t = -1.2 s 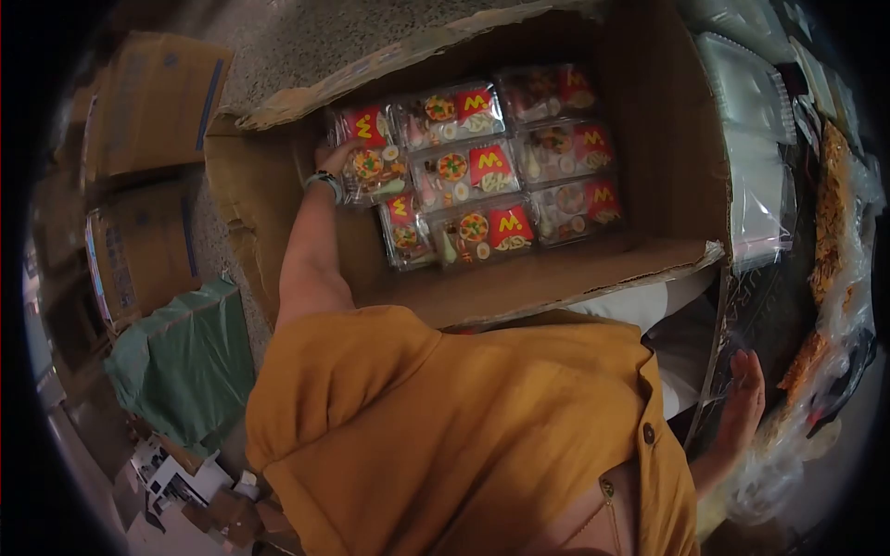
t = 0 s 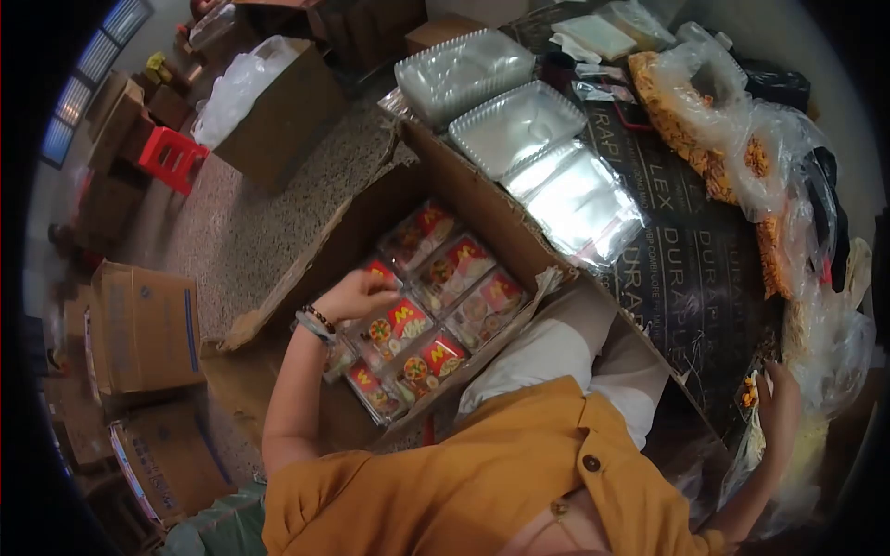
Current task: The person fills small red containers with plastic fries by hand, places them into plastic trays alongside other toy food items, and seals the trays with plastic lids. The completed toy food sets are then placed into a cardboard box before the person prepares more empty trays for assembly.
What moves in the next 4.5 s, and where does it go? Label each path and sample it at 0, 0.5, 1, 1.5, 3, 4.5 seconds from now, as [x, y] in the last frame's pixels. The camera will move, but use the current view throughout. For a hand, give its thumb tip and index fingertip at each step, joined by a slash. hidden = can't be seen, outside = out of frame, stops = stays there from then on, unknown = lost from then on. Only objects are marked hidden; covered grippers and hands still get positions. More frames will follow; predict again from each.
clear plastic compartment tray: [464, 69] [464, 69] [463, 68] [462, 67] [743, 266] [719, 253]
clear plastic compartment tray: hidden hidden hidden hidden [769, 284] [756, 301]
left hand: [394, 299]/[393, 292] [476, 88]/[458, 89] [469, 85]/[455, 89] [468, 90]/[462, 88] [765, 280]/[764, 261] [737, 245]/[740, 224]
right hand: [762, 380]/[769, 367] [572, 150]/[569, 135] [496, 99]/[490, 89] [496, 97]/[491, 91] [767, 288]/[762, 281] [735, 262]/[737, 261]

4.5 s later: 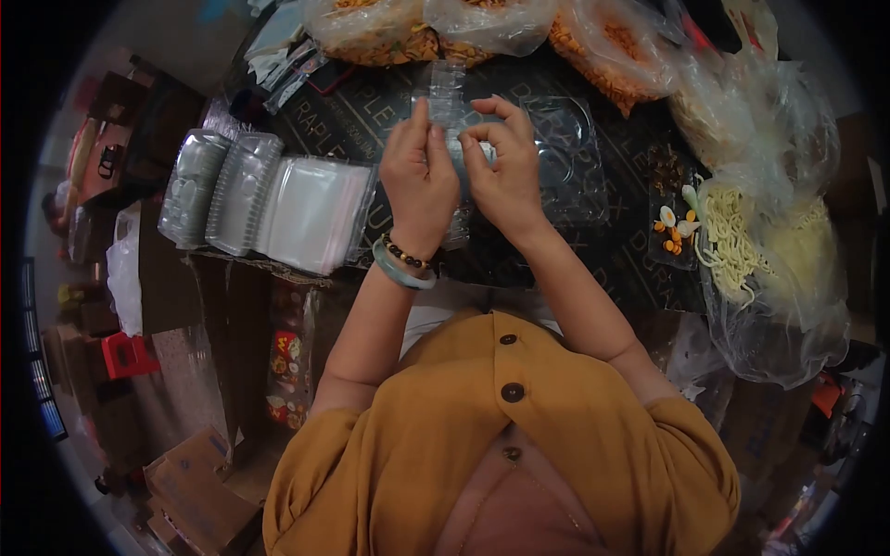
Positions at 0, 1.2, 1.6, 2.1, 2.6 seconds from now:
clear plastic compartment tray: [444, 146] [424, 105] [413, 104] stops
clear plastic compartment tray: [540, 160] [554, 146] [537, 139] stops
left hand: [435, 130]/[426, 101] [411, 108]/[408, 114] [243, 123]/[229, 126] [192, 182]/[190, 194] [196, 192]/[188, 188]
right hand: [465, 142]/[468, 137] [535, 151]/[513, 125] [541, 137]/[532, 106] [570, 164]/[568, 143] [576, 182]/[575, 159]

